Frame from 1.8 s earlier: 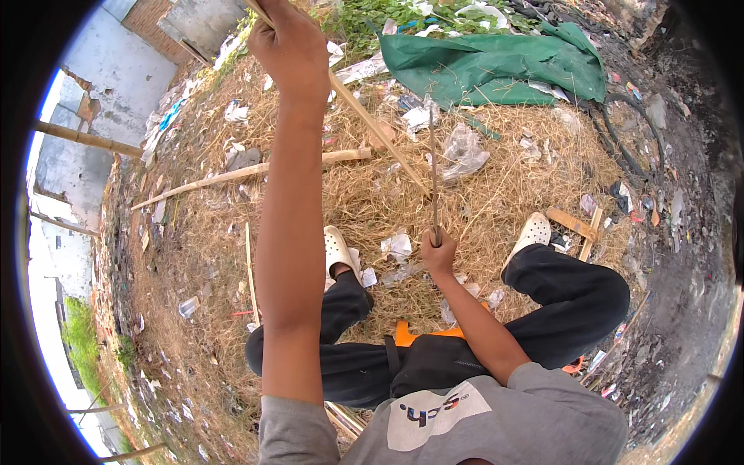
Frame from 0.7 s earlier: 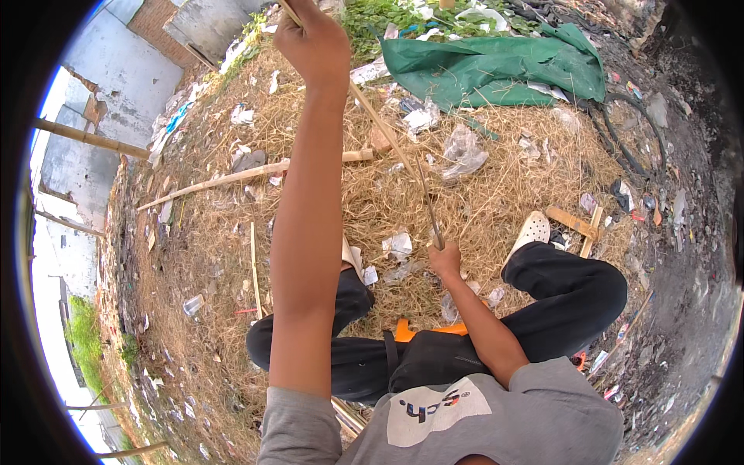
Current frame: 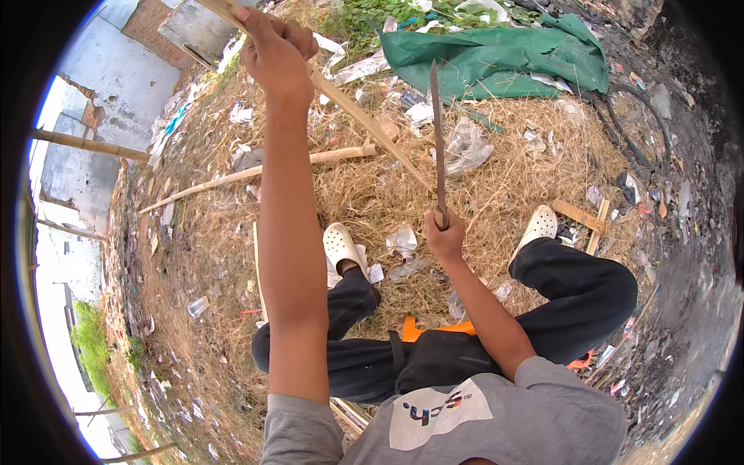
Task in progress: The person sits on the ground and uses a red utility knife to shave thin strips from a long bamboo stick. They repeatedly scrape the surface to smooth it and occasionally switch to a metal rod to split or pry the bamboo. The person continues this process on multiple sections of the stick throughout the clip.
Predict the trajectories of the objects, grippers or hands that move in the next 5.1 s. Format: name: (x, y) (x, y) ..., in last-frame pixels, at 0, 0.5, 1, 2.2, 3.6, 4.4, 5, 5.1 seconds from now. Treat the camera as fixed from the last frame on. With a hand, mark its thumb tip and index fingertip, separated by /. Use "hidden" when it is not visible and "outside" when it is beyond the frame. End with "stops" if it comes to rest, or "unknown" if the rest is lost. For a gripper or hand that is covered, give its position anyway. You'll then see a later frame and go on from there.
long flat bamboo strip: (329, 91) (292, 146) (290, 152) (299, 102) (289, 128) (297, 105) (296, 117) (299, 114)
machete with dark metal blade: (439, 145) (400, 190) (366, 203) (399, 193) (388, 190) (436, 206) (462, 230) (466, 228)
left hand: (238, 10)/(277, 42) (162, 118)/(213, 137) (160, 128)/(206, 146) (211, 36)/(224, 50) (164, 105)/(206, 117) (182, 63)/(224, 85) (181, 74)/(224, 97) (180, 75)/(223, 98)
right hand: (428, 214)/(432, 228) (401, 226)/(409, 235) (384, 235)/(392, 242) (392, 222)/(398, 232) (393, 224)/(402, 231) (428, 231)/(430, 236) (455, 255)/(465, 256) (456, 252)/(466, 255)

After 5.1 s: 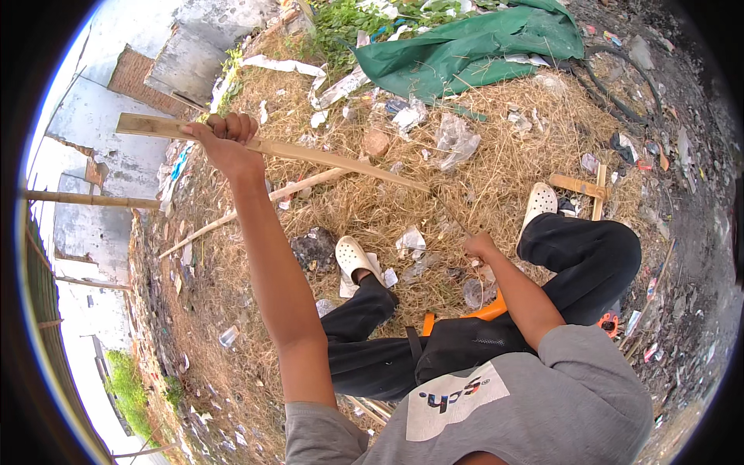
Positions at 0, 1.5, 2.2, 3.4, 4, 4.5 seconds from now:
long flat bamboo strip: (281, 149) (292, 76) (266, 144) (379, 306) (419, 283) (399, 261)
red utility knife: hidden hidden hidden (593, 138) (477, 122) (481, 83)
left hand: (177, 136)/(217, 148) (87, 356)/(95, 323) (108, 383)/(123, 358) (239, 403)/(255, 395) (388, 350)/(360, 332) (409, 208)/(419, 223)
right hand: (462, 245)/(473, 246) (543, 350)/(546, 350) (515, 315)/(521, 313) (579, 129)/(565, 133) (451, 155)/(449, 164) (483, 112)/(475, 100)

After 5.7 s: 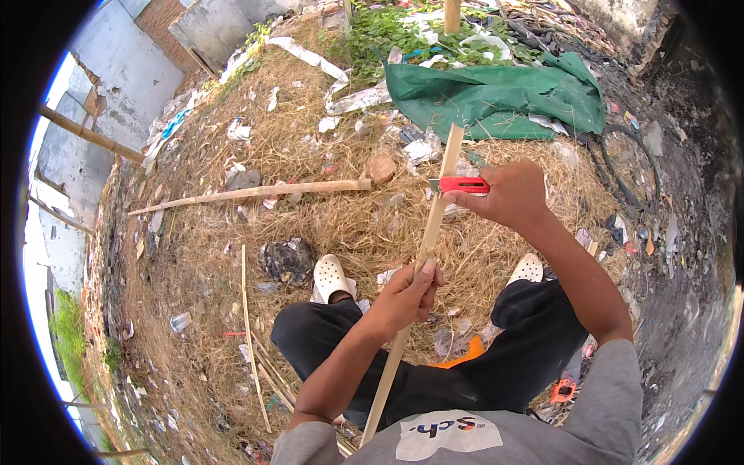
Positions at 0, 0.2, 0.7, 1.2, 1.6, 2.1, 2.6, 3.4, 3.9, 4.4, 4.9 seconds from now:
long flat bamboo strip: (415, 285) (414, 282) (414, 291) (418, 296) (418, 289) (421, 304) (426, 308) (427, 313) (428, 316) (428, 302) (432, 308)
red utility knife: (465, 185) (453, 238) (453, 235) (470, 205) (456, 254) (454, 253) (467, 216) (479, 212) (491, 200) (468, 249) (476, 231)
left hand: (428, 261)/(437, 283) (428, 264)/(437, 287) (430, 268)/(438, 292) (430, 281)/(439, 303) (426, 275)/(436, 298) (430, 288)/(441, 306) (438, 298)/(446, 303) (441, 306)/(442, 306) (442, 315)/(444, 319) (434, 297)/(445, 310) (439, 305)/(450, 313)
right hand: (449, 213)/(493, 200) (445, 251)/(490, 230) (445, 255)/(488, 232) (461, 225)/(482, 207) (440, 271)/(480, 251) (438, 270)/(480, 251) (449, 233)/(490, 227) (458, 227)/(492, 228) (476, 204)/(507, 210) (449, 261)/(488, 253) (453, 248)/(494, 240)

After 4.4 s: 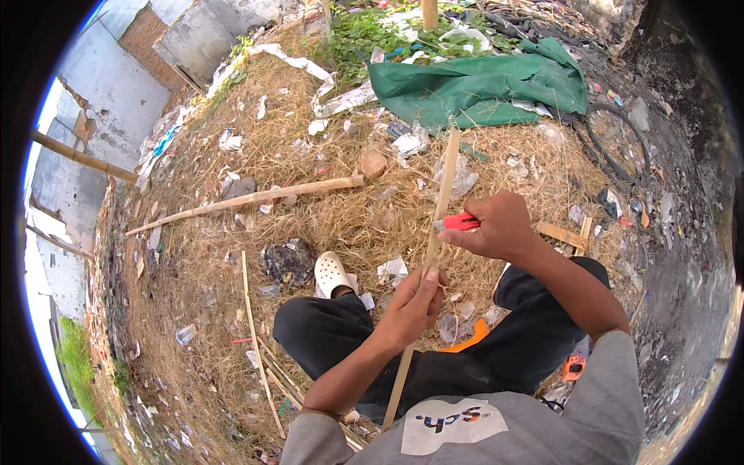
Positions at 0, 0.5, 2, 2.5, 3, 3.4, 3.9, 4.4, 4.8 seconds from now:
long flat bamboo strip: (427, 277) (431, 283) (429, 292) (429, 298) (435, 303) (452, 323) (437, 299) (454, 311) (428, 302)
red utility knife: (460, 222) (465, 205) (451, 262) (461, 225) (463, 231) (545, 132) (465, 262) (505, 171) (476, 254)
left hand: (432, 270)/(444, 284) (438, 278)/(449, 287) (429, 293)/(447, 303) (432, 299)/(446, 304) (438, 312)/(451, 316) (440, 340)/(461, 347) (435, 304)/(460, 310) (443, 316)/(468, 327) (421, 300)/(447, 311)
right hand: (443, 234)/(480, 225) (446, 223)/(485, 213) (439, 281)/(480, 255) (441, 251)/(482, 234) (452, 246)/(490, 227) (516, 125)/(537, 155) (451, 293)/(491, 263) (482, 184)/(515, 189) (462, 273)/(498, 252)

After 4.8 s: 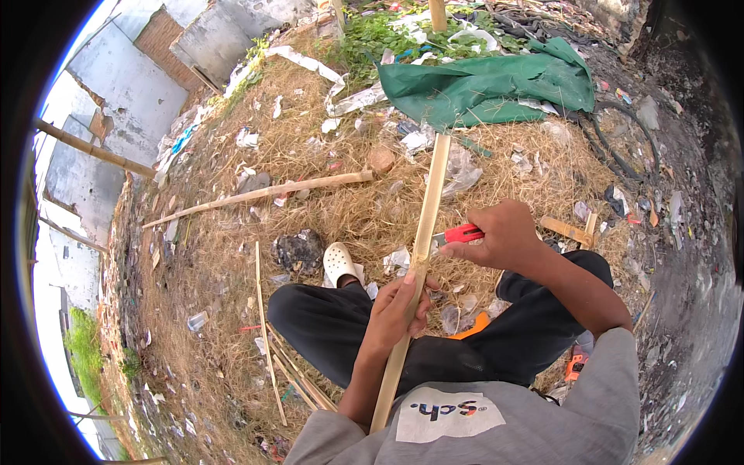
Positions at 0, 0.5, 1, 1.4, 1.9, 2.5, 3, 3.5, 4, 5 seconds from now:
long flat bamboo strip: (416, 277) (420, 271) (420, 272) (434, 292) (414, 274) (416, 275) (431, 289) (423, 282) (416, 275) (413, 281)
red utility knife: (463, 234) (453, 238) (460, 213) (535, 125) (448, 253) (458, 217) (495, 148) (451, 247) (449, 233) (449, 253)
left hand: (409, 274)/(435, 287) (415, 269)/(438, 284) (418, 276)/(438, 293) (424, 306)/(442, 323) (411, 278)/(431, 295) (411, 278)/(429, 295) (427, 300)/(445, 317) unknown
right hand: (448, 250)/(486, 233) (440, 261)/(479, 234) (445, 229)/(485, 207) (504, 128)/(532, 146) (436, 276)/(474, 247) (442, 239)/(481, 216) (483, 147)/(514, 159) (435, 272)/(474, 248) (434, 254)/(472, 227) (435, 273)/(473, 245)

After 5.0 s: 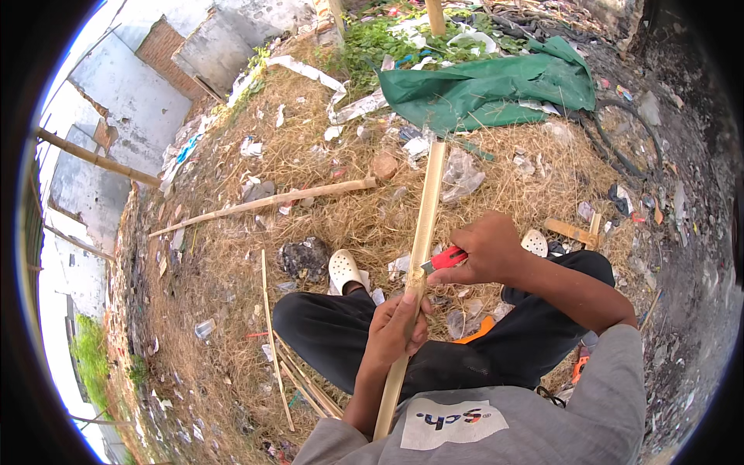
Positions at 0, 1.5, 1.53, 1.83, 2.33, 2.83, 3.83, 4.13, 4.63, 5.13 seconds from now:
long flat bamboo strip: (413, 288) (423, 283) (424, 285) (427, 289) (438, 307) (414, 287) (427, 299) (428, 305) (413, 289) (413, 282)
red utility knife: (448, 259) (452, 262) (454, 260) (470, 201) (528, 137) (453, 235) (483, 169) (521, 155) (446, 262) (450, 231)
left hand: (406, 293)/(428, 310) (412, 292)/(435, 313) (412, 292)/(435, 313) (416, 295)/(437, 317) (430, 329)/(444, 345) (414, 296)/(430, 309) (429, 313)/(438, 327) (428, 327)/(441, 339) (413, 298)/(428, 310) (414, 293)/(428, 307)
right hand: (434, 280)/(472, 250) (439, 282)/(477, 247) (439, 288)/(477, 251) (452, 218)/(491, 201) (502, 129)/(526, 148) (438, 260)/(479, 234) (462, 181)/(500, 177) (494, 148)/(515, 169) (432, 286)/(470, 259) (432, 254)/(471, 228)

